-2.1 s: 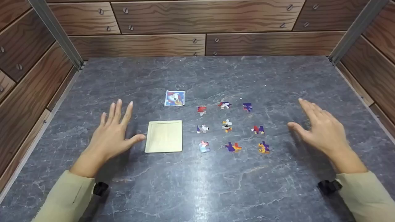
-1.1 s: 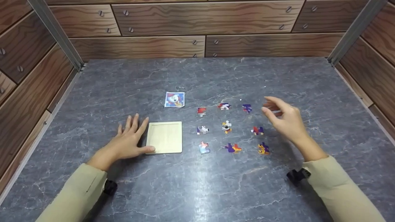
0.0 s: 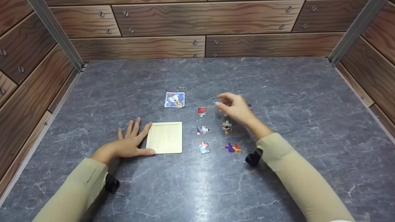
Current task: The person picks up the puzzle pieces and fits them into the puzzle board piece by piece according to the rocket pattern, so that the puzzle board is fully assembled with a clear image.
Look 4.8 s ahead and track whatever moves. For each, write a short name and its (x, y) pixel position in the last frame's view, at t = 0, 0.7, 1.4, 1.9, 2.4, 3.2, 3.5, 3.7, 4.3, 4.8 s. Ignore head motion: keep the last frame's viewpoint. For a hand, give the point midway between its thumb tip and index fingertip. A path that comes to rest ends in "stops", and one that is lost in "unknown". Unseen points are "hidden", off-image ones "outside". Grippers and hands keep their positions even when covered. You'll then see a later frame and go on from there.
red corner puzzle piece: (202, 111) (202, 111) (201, 111) (202, 109) (201, 109) (181, 114) (173, 118) (167, 121) (158, 126) (157, 128)
right hand: (221, 104) (210, 113) (210, 116) (209, 115) (208, 114) (190, 119) (182, 123) (176, 125) (168, 130) (168, 132)

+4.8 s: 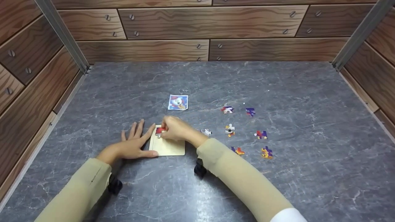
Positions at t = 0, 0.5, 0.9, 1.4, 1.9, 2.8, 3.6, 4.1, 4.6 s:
right hand: (171, 134) (168, 134) (168, 132) (180, 126) (201, 120) (237, 112) (236, 113) (235, 115) (236, 117)

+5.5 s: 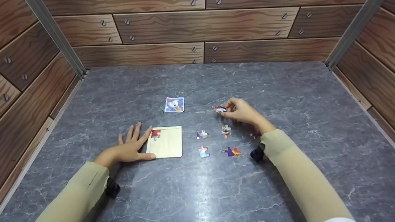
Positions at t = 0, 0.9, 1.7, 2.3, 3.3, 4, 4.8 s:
red, white and purple puzzle piece: (220, 109) (199, 113) (175, 122) (166, 129) (165, 132) stops
right hand: (229, 115) (208, 119) (186, 127) (177, 133) (175, 135) (173, 138) (179, 132)

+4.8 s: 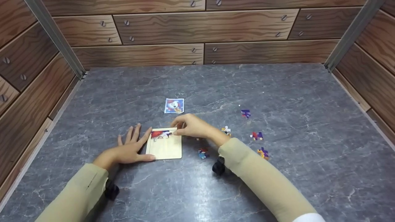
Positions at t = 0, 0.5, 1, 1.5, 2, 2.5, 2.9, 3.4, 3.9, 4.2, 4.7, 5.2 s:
purple corner puzzle piece: (246, 113) (246, 113) (246, 113) (246, 113) (246, 113) (246, 113) (246, 113) (246, 114) (247, 113) (245, 114) (235, 114) (224, 116)
right hand: (179, 133) (198, 125) (217, 120) (244, 110) (255, 111) (253, 116) (251, 117) (252, 118) (253, 116) (252, 117) (241, 118) (230, 121)

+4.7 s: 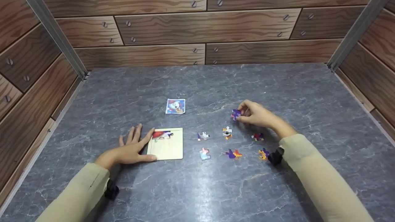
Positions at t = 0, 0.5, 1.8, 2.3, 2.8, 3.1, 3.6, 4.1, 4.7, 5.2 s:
purple corner puzzle piece: (236, 114) (225, 117) (185, 126) (175, 132) stops
right hand: (243, 118) (232, 121) (193, 131) (184, 135) (184, 137) (184, 137) (184, 137) (180, 137) (187, 132) (202, 128)

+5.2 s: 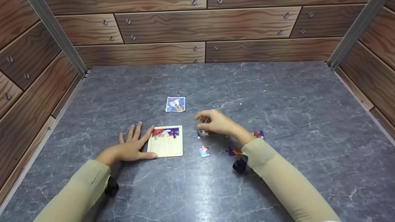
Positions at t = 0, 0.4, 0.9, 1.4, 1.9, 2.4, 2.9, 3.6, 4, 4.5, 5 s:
white puzzle piece with purple edge: (202, 134) (202, 134) (203, 134) (202, 134) (202, 134) (203, 131) (201, 128) (186, 128) (176, 131) (164, 136) (158, 138)
right hand: (201, 126) (209, 130) (210, 136) (210, 138) (210, 137) (210, 134) (208, 133) (193, 133) (185, 136) (173, 139) (167, 141)

